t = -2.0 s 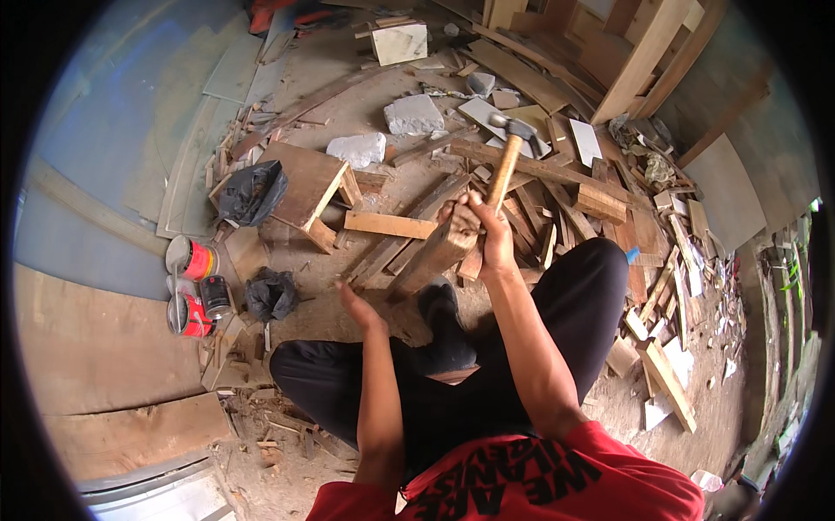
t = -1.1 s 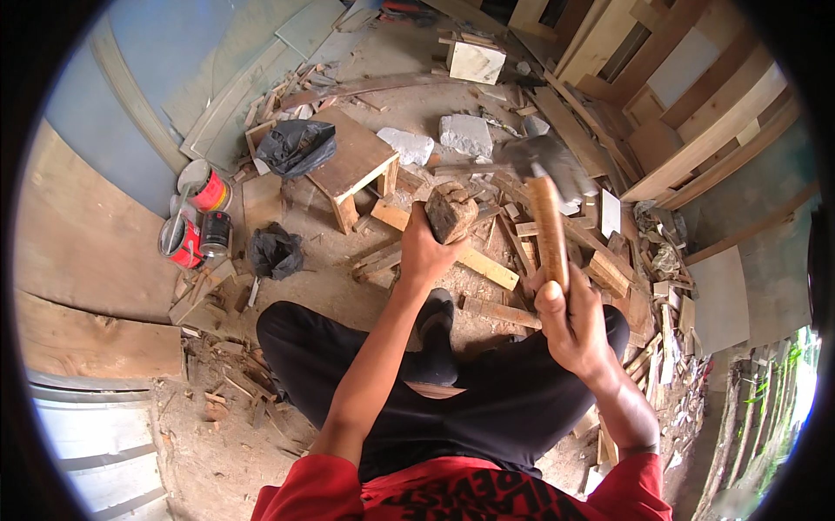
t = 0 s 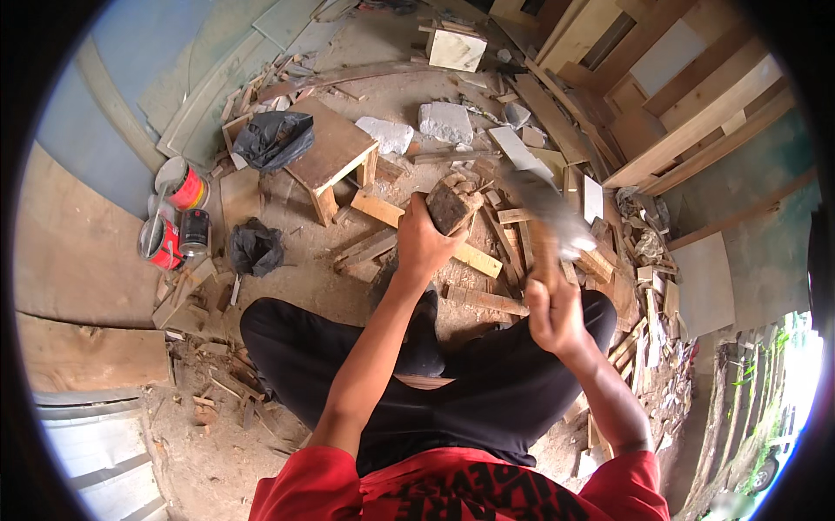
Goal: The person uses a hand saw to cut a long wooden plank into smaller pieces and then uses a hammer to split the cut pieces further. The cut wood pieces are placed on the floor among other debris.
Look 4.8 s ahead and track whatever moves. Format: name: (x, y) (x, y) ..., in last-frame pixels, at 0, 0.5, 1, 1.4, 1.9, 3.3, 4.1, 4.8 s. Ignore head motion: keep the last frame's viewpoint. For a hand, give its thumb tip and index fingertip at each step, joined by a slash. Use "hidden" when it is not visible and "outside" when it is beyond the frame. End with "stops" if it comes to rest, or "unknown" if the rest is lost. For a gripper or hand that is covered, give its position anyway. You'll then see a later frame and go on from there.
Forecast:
claw hammer with wooden handle: (543, 247) (546, 228) (493, 247) (492, 236) (483, 253) (496, 244) (488, 254) (470, 258)
weathered thick wooden beam: (434, 228) (434, 225) (376, 206) (364, 255) (388, 255) (398, 240) (388, 245) (387, 246)
left hand: (461, 222)/(431, 203) (460, 218)/(431, 195) (407, 209)/(373, 169) (415, 250)/(404, 220) (434, 248)/(421, 225) (438, 239)/(425, 226) (433, 242)/(419, 226) (431, 243)/(419, 225)
right hand: (524, 283)/(532, 288) (533, 271)/(533, 283) (492, 285)/(489, 301) (489, 259)/(489, 277) (480, 270)/(481, 282) (487, 258)/(477, 272) (475, 268)/(482, 271) (464, 275)/(472, 276)

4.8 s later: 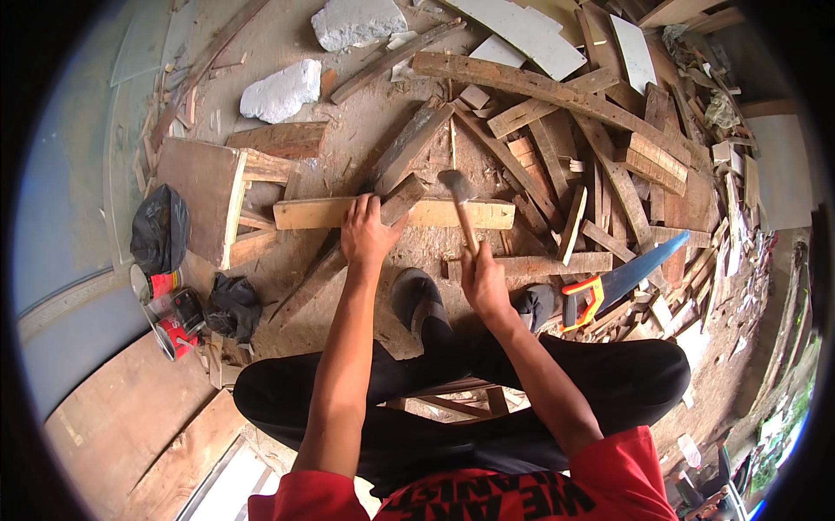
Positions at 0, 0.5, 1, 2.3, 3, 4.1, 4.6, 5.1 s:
claw hammer with wooden handle: (466, 221) (463, 220) (479, 220) (455, 240) (436, 235) (454, 229) (454, 209) (452, 202)
weathered thick wooden beam: (344, 254) (345, 250) (347, 246) (364, 270) (368, 271) (372, 266) (367, 266) (365, 269)
left hand: (405, 213)/(377, 197) (404, 214)/(377, 198) (404, 210)/(376, 196) (391, 218)/(366, 247) (388, 213)/(366, 224) (391, 218)/(366, 233) (403, 221)/(373, 212) (405, 223)/(374, 215)
right hand: (462, 254)/(475, 250) (463, 253)/(475, 250) (467, 248)/(477, 246) (462, 272)/(476, 269) (447, 263)/(460, 251) (461, 257)/(475, 249) (457, 250)/(469, 252) (450, 245)/(463, 246)

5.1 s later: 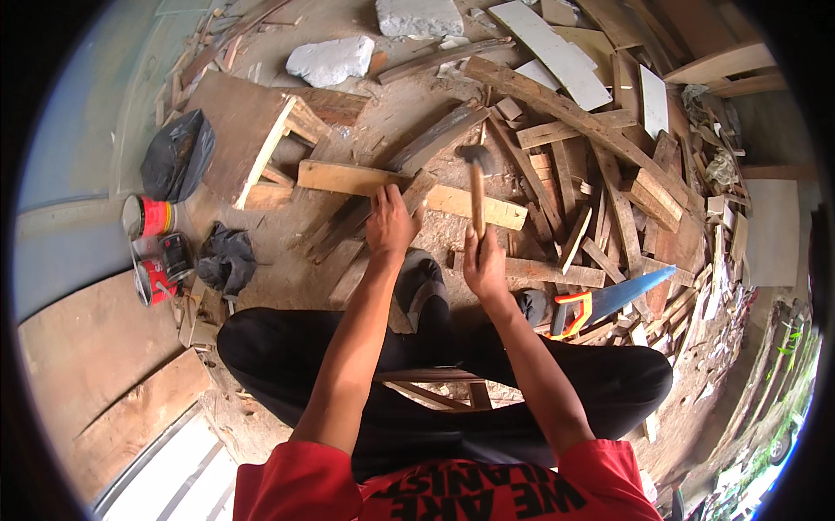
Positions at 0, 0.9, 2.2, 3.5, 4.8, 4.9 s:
claw hammer with wooden handle: (478, 193) (307, 149) (271, 205) (281, 198) (262, 203) (266, 193)
weathered thick wooden beam: (376, 242) (251, 232) (250, 272) (257, 260) (249, 272) (251, 272)
left hand: (423, 207)/(397, 192) (266, 226)/(229, 218) (263, 256)/(239, 245) (269, 255)/(254, 229) (258, 262)/(262, 266) (258, 260)/(262, 265)
right hand: (469, 231)/(478, 236) (331, 194)/(364, 180) (289, 234)/(309, 223) (300, 228)/(312, 214) (284, 222)/(293, 203) (285, 218)/(294, 197)

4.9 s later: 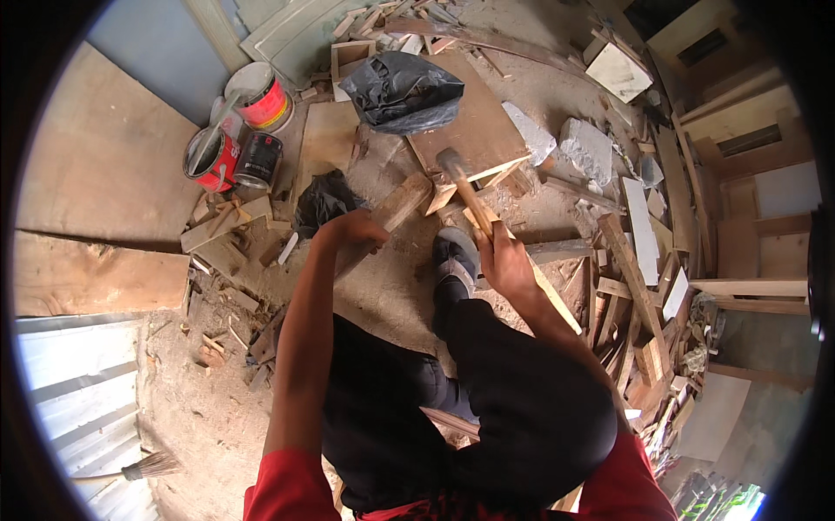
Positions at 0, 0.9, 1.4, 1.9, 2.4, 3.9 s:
claw hammer with wooden handle: (471, 198) (475, 179) (464, 170) (479, 163) (478, 185) (469, 206)
weathered thick wooden beam: (363, 240) (362, 234) (361, 242) (367, 247) (361, 245) (340, 254)
left hand: (383, 236)/(376, 242) (385, 235)/(377, 235) (392, 236)/(374, 211) (397, 237)/(378, 218) (395, 238)/(372, 215) (373, 227)/(363, 210)
right hand: (476, 232)/(491, 222) (475, 225)/(489, 216) (467, 218)/(481, 213) (480, 215)/(491, 216) (481, 225)/(495, 223) (476, 246)/(492, 244)

